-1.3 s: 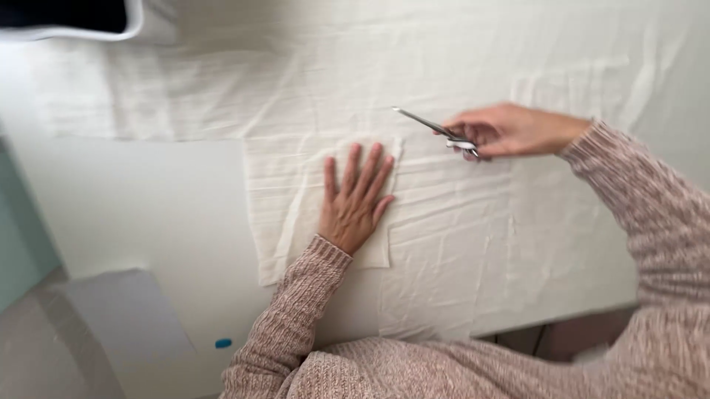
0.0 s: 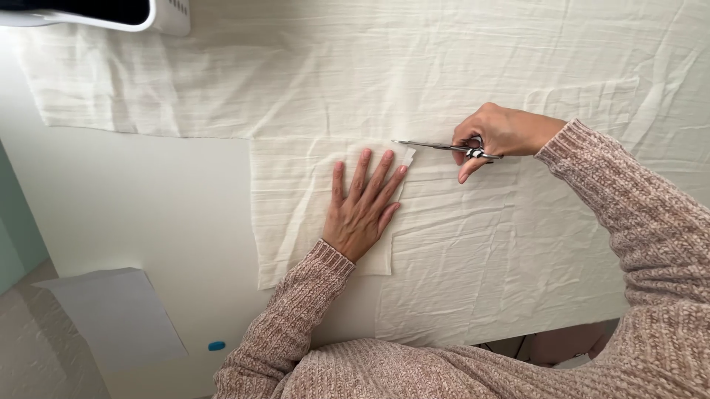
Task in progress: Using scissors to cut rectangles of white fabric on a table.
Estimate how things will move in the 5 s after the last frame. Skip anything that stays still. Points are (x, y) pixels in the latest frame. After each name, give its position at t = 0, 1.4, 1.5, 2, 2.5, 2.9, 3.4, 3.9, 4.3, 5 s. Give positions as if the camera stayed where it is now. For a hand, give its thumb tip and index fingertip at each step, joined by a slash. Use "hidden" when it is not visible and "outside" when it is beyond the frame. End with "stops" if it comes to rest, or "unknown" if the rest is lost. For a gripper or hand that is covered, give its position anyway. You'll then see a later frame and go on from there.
metal scissors: (453, 147) (430, 144) (424, 144) (413, 145) (401, 142) (390, 142) (381, 139) (368, 136) (356, 138) (335, 142)
right hand: (463, 183)/(463, 160) (441, 182)/(443, 161) (436, 184)/(438, 161) (424, 182)/(427, 161) (415, 183)/(417, 159) (403, 183)/(408, 158) (395, 175)/(402, 154) (386, 174)/(391, 150) (377, 176)/(385, 148) (355, 179)/(362, 152)

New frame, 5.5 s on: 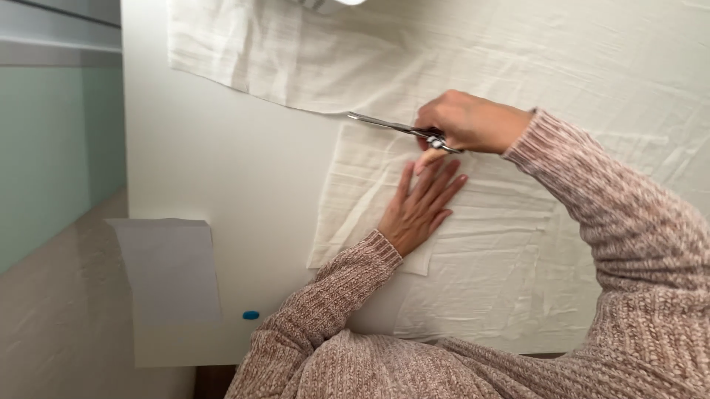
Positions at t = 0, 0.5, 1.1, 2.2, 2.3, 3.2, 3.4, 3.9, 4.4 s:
metal scissors: (414, 132) (603, 336) outside (652, 189) (643, 177) (644, 172) (690, 191) outside outside
folded white fabric square: (384, 197) (362, 248) (287, 193) stops
folded white fabric square: (484, 253) (484, 253) (478, 319) (570, 239) (570, 229) (565, 207) (572, 213) stops
left hand: (451, 208)/(464, 175) (437, 259)/(444, 226) (408, 377)/(416, 370) (527, 155)/(532, 143) (530, 156)/(528, 134) (519, 138)/(503, 138) (548, 178)/(545, 166) (532, 276)/(557, 250) (534, 275)/(561, 250)
right hand: (428, 170)/(435, 143) (573, 332)/(581, 331) (490, 389)/(486, 385) (622, 197)/(642, 198) (614, 184)/(633, 185) (615, 174)/(635, 178) (663, 182)/(678, 184) (686, 187)/outside (701, 170)/outside

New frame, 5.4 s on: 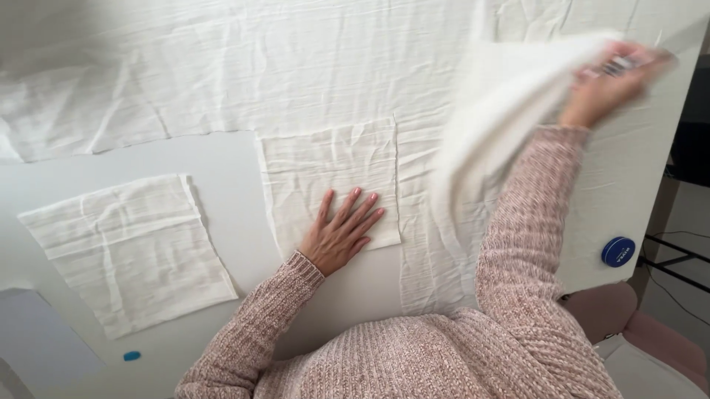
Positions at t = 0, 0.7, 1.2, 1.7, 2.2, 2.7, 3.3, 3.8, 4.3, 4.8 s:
metal scissors: (627, 64) (392, 106) (419, 131) (405, 97) (413, 87) (455, 68) (454, 118) (455, 112) (457, 110) (455, 105)
folded white fabric square: (331, 188) (341, 192) (340, 198) (340, 179) (338, 181) (334, 172) stops
long white fabric rectangle: (494, 133) (510, 139) stops
left hand: (373, 239)/(383, 207) (294, 148)/(283, 129) (291, 172)/(289, 160) (282, 131)/(274, 107) (269, 135)/(265, 130) (293, 149)/(288, 131) (394, 186)/(389, 148) stops
right hand: (630, 50)/(618, 43) (377, 130)/(385, 115) (403, 157)/(415, 145) (388, 129)/(403, 110) (393, 117)/(409, 105) (423, 101)/(440, 72) (456, 149)/(453, 134) (463, 142)/(459, 133) (465, 140)/(466, 134) (463, 136)/(463, 124)

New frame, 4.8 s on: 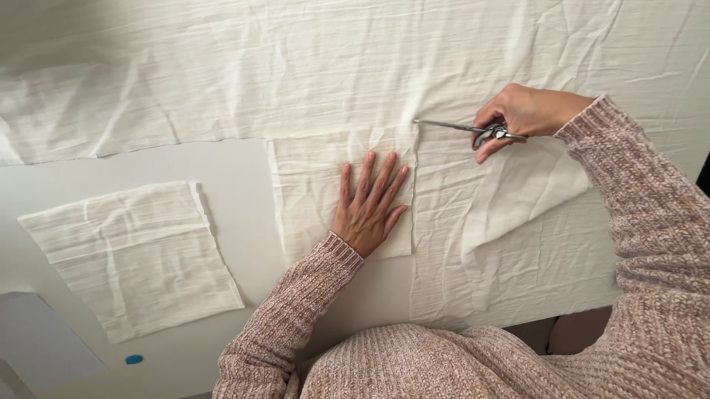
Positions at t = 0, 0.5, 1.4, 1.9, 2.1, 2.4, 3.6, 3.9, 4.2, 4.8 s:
metal scissors: (477, 130) (480, 135) (472, 129) (464, 125) (456, 128) (453, 126) (424, 126) (412, 128) (405, 129) (390, 130)
right hand: (484, 164)/(484, 150) (487, 167)/(484, 158) (485, 162)/(491, 144) (480, 162)/(484, 144) (471, 164)/(476, 144) (467, 164)/(472, 143) (439, 163)/(445, 142) (430, 164)/(438, 144) (421, 167)/(429, 146) (407, 168)/(413, 144)

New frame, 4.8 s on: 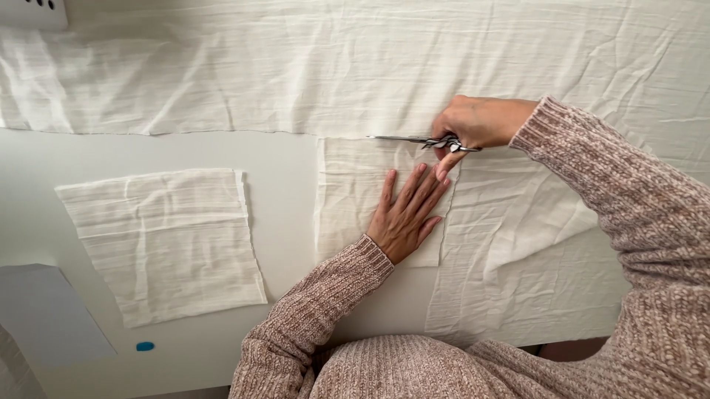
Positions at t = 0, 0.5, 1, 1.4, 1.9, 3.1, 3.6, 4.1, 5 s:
metal scissors: (430, 141) (419, 138) (400, 138) (389, 138) (381, 135) (350, 125) (421, 196) (308, 294) (287, 268)
folded white fabric square: (382, 204) (382, 204) (382, 204) (382, 204) (382, 204) (382, 204) (364, 253) (348, 280) (332, 280)
left hand: (440, 215)/(449, 178) (440, 215)/(449, 178) (439, 215)/(447, 179) (438, 216)/(447, 179) (436, 216)/(446, 181) (439, 217)/(449, 180) (429, 257)/(420, 222) (266, 231)/(256, 225) (255, 243)/(245, 244)
right hand: (444, 180)/(451, 157) (435, 170)/(442, 154) (416, 171)/(422, 155) (402, 175)/(409, 156) (390, 172)/(401, 153) (359, 168)/(376, 139) (385, 228)/(405, 222) (295, 325)/(308, 328) (261, 300)/(274, 302)

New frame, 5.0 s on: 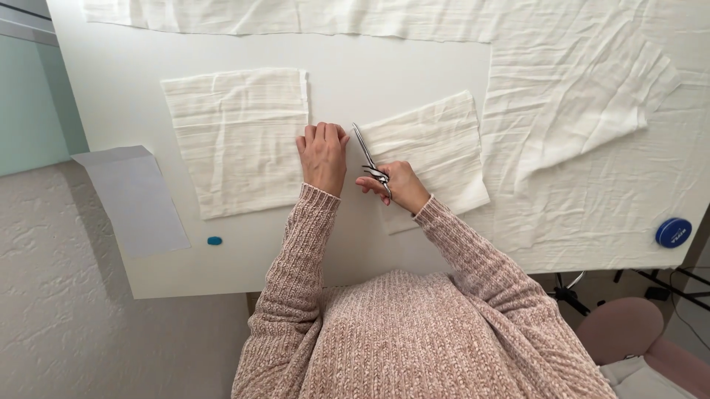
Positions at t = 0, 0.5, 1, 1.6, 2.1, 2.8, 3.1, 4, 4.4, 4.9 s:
metal scissors: (373, 166) (422, 198) (350, 196) (356, 241) (349, 238) (344, 230) stops
folded white fabric square: (424, 162) (417, 157) (369, 160) (391, 140) stops
long white fabric rectangle: (588, 102) (588, 102) (588, 102) (588, 102) (588, 102) (588, 102) (591, 119) (654, 184) outside outside
left hand: (349, 137)/(340, 138) (284, 239)/(281, 226) (285, 188)/(261, 157) (245, 251)/(248, 252) (354, 203)/(363, 178) (477, 173)/(477, 142) (527, 139)/(529, 119) (581, 193)/(589, 187) outside outside
right hand: (359, 182)/(367, 190) (419, 200)/(417, 180) (349, 219)/(359, 185) (373, 265)/(364, 248) (388, 269)/(379, 263) (696, 248)/(708, 242) (647, 201)/(659, 198) (626, 238)/(644, 225) outside/(687, 390) (396, 387)/(354, 379)

